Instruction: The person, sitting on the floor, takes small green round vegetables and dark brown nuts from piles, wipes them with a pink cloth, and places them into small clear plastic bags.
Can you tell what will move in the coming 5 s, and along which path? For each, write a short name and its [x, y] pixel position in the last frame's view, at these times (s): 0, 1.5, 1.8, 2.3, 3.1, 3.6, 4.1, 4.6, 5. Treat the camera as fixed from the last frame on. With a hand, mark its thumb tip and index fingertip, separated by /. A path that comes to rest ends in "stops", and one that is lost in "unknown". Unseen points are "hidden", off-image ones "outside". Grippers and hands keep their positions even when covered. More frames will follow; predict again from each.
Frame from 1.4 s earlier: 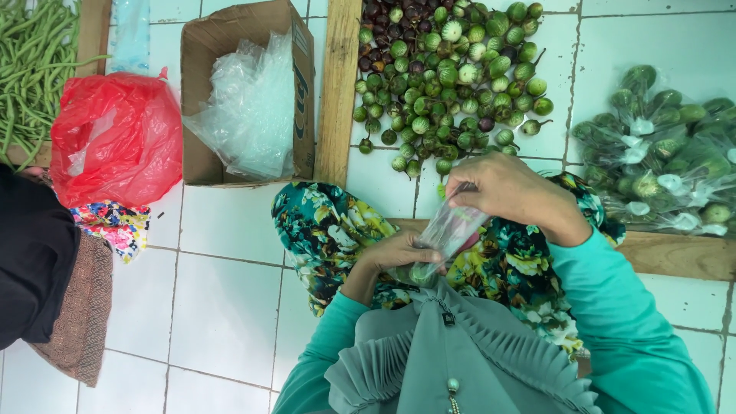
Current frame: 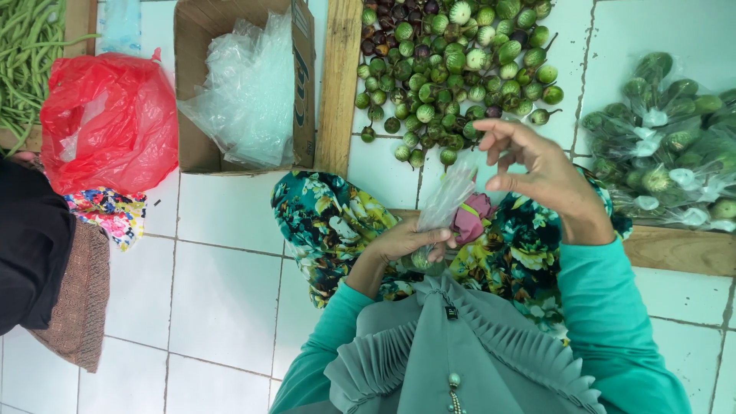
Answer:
clear plastic bag filled with green vegetables: [437, 224] [447, 241] [450, 241] [440, 235] [416, 232] [406, 226] [427, 236] stops
pink cloth with yellow-green trim: [471, 217] [471, 217] [471, 217] [471, 217] [471, 217] [459, 215] [449, 223] stops
left hand: [450, 232]/[450, 249] [450, 233]/[438, 265] [450, 235]/[437, 263] [437, 236]/[433, 261] [422, 226]/[423, 257] [413, 222]/[414, 250] [437, 241]/[427, 264] [434, 235]/[424, 266] [428, 221]/[428, 256]
right hand: [482, 191]/[480, 127] [498, 196]/[494, 205] [467, 207]/[452, 188] [494, 180]/[485, 161] [487, 153]/[494, 153] [480, 208]/[465, 204] [443, 223]/[433, 218] [465, 203]/[459, 212] [482, 192]/[469, 196]

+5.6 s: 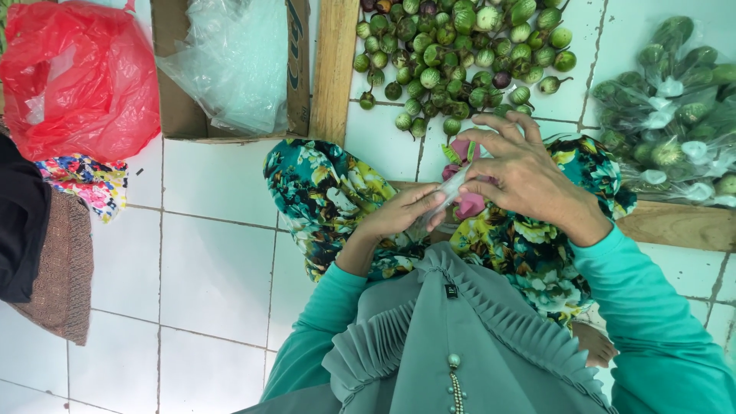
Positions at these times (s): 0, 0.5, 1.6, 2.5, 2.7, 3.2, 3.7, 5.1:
clear plastic bag filled with green vegetables: [435, 207] [440, 200] [398, 164] [420, 178] [414, 180] [415, 180] [415, 182] [441, 166]
pink cloth with yellow-green trim: [467, 187] [467, 187] [463, 180] [470, 172] stops
left hand: [444, 191]/[455, 206] [445, 191]/[439, 215] [402, 150]/[417, 167] [427, 175]/[432, 151] [420, 161]/[420, 147] [414, 165]/[416, 160] [417, 163]/[412, 165] [429, 161]/[437, 137]
right hand: [457, 193]/[473, 188] [453, 204]/[443, 177] [471, 175]/[459, 171] [425, 156]/[433, 169] [423, 157]/[421, 156] [422, 166]/[417, 166] [423, 165]/[422, 163] [455, 151]/[443, 140]

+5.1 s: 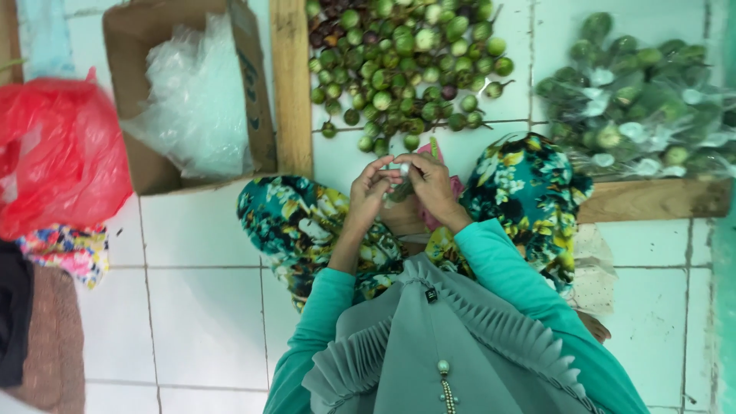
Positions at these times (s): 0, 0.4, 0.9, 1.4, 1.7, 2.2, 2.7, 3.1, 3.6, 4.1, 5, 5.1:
clear plastic bag filled with green vegetables: [400, 184] [526, 124] outside outside outside hidden hidden hidden hidden hidden hidden hidden
pink cloth with yellow-green trim: [437, 184] [437, 184] [437, 184] [437, 184] [437, 184] [422, 185] [426, 197] stops
small clear plastic bag: hidden hidden hidden hidden hidden hidden hidden hidden hidden [181, 118] [358, 173] [359, 175]
left hand: [387, 182]/[390, 158] [525, 133]/[533, 106] outside [711, 127]/[710, 112] [538, 101]/[549, 88] [421, 198]/[420, 185] [268, 136]/[270, 125] [238, 110]/[217, 107] [230, 119]/[190, 113] [185, 111]/[185, 109] [354, 167]/[351, 166] [355, 169]/[352, 167]
right hand: [409, 167]/[395, 160] [554, 106]/[546, 92] outside [716, 136]/outside [617, 111]/[621, 84] [434, 198]/[421, 197] [388, 156]/[375, 153] [381, 160]/[374, 159] [379, 160]/[371, 159] [380, 159]/[368, 157] [406, 161]/[398, 165] [405, 160]/[398, 164]

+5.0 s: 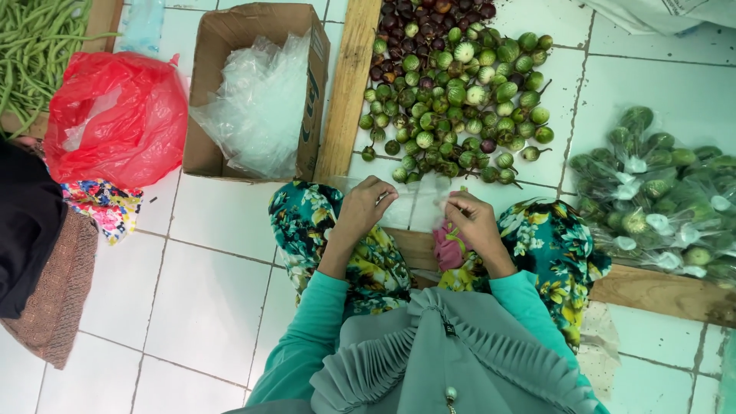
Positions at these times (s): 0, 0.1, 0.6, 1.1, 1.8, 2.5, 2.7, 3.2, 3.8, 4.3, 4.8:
pink cloth with yellow-green trim: [450, 243] [450, 243] [450, 243] [450, 243] [455, 229] [504, 239] [530, 200] [507, 186] [496, 193] [553, 187] [489, 195]
small round green vegetable: hidden hidden hidden hidden hidden hidden [486, 90] hidden hidden [471, 202] [462, 205]
left hand: [395, 197]/[393, 194] [395, 198]/[393, 196] [388, 183]/[375, 171] [404, 222]/[399, 223] [379, 152]/[376, 122] [470, 109]/[478, 93] [484, 97]/[485, 80] [486, 173]/[484, 164] [468, 185]/[470, 195] [467, 188]/[476, 201] [461, 196]/[469, 203]
right hand: [445, 204]/[437, 205] [444, 202]/[437, 204] [434, 203]/[437, 203] [421, 219]/[423, 216] [443, 242]/[434, 235] [497, 229]/[474, 210] [533, 205]/[514, 181] [496, 173]/[515, 158] [475, 190]/[497, 163] [571, 174]/[571, 168] [496, 187]/[497, 178]

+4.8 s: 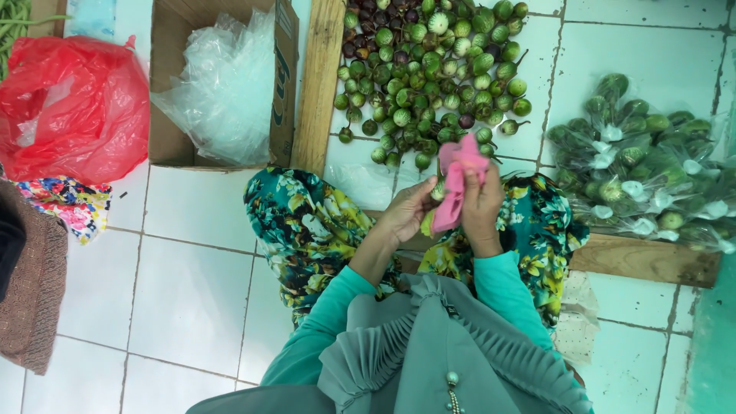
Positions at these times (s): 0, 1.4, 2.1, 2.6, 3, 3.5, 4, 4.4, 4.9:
pink cloth with yellow-green trim: [458, 181] [392, 223] [392, 223] [392, 223] [392, 223] [407, 218] [468, 190] [499, 179] [411, 187]
small clear plastic bag: [359, 182] [359, 182] [359, 182] [394, 188] [372, 196] [333, 164] [360, 166] stops
small round green vegetable: [437, 191] [430, 189] [448, 177] [410, 191] [366, 209] [331, 172] [349, 169] stops
left hand: [434, 182]/[444, 188] [443, 199]/[434, 177] [415, 183]/[416, 167] [402, 201]/[407, 168] [352, 202]/[358, 170] [289, 157]/[284, 132] [411, 190]/[416, 176] [427, 172]/[419, 161] [424, 203]/[401, 167]
right hand: [466, 172]/[468, 162] [441, 177]/[440, 179] [465, 166]/[459, 175] [421, 192]/[412, 184] [380, 206]/[369, 196] [398, 232]/[386, 216] [500, 182]/[497, 175] [511, 173]/[507, 164] [414, 176]/[419, 168]

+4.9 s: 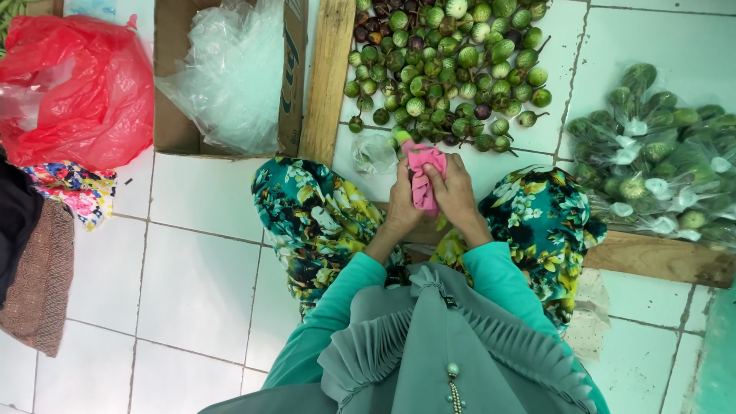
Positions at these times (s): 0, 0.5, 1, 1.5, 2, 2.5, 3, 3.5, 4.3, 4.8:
pink cloth with yellow-green trim: [424, 176] [455, 164] [475, 168] [449, 164] [400, 211] [400, 211] [400, 211] [400, 211] [400, 216] [408, 196]
small clear plastic bag: [374, 154] [374, 154] [374, 154] [374, 154] [372, 155] [370, 157] [367, 146] [409, 156] stops
small round green vegetable: [430, 159] [431, 169] [433, 179] [413, 171] [384, 159] [380, 148] [370, 146] [383, 160] stops
small round green vegetable with stem: hidden [456, 201] [456, 201] hidden hidden hidden hidden [432, 183] [371, 173] [373, 176]
left hand: [437, 193]/[415, 155] [437, 169]/[441, 169] [430, 166]/[433, 175] [444, 210]/[439, 203] [397, 163]/[385, 149] [363, 154]/[359, 140] [358, 154]/[360, 140] [401, 198]/[405, 187] [368, 174]/[369, 172] [367, 171]/[375, 177]
right hand: [427, 164]/[433, 157] [449, 162]/[442, 162] [485, 157]/[484, 154] [479, 154]/[478, 143] [421, 176]/[416, 167] [386, 161]/[380, 139] [458, 205]/[453, 193] [433, 191]/[438, 173] [407, 200]/[396, 201] [410, 194]/[402, 184]

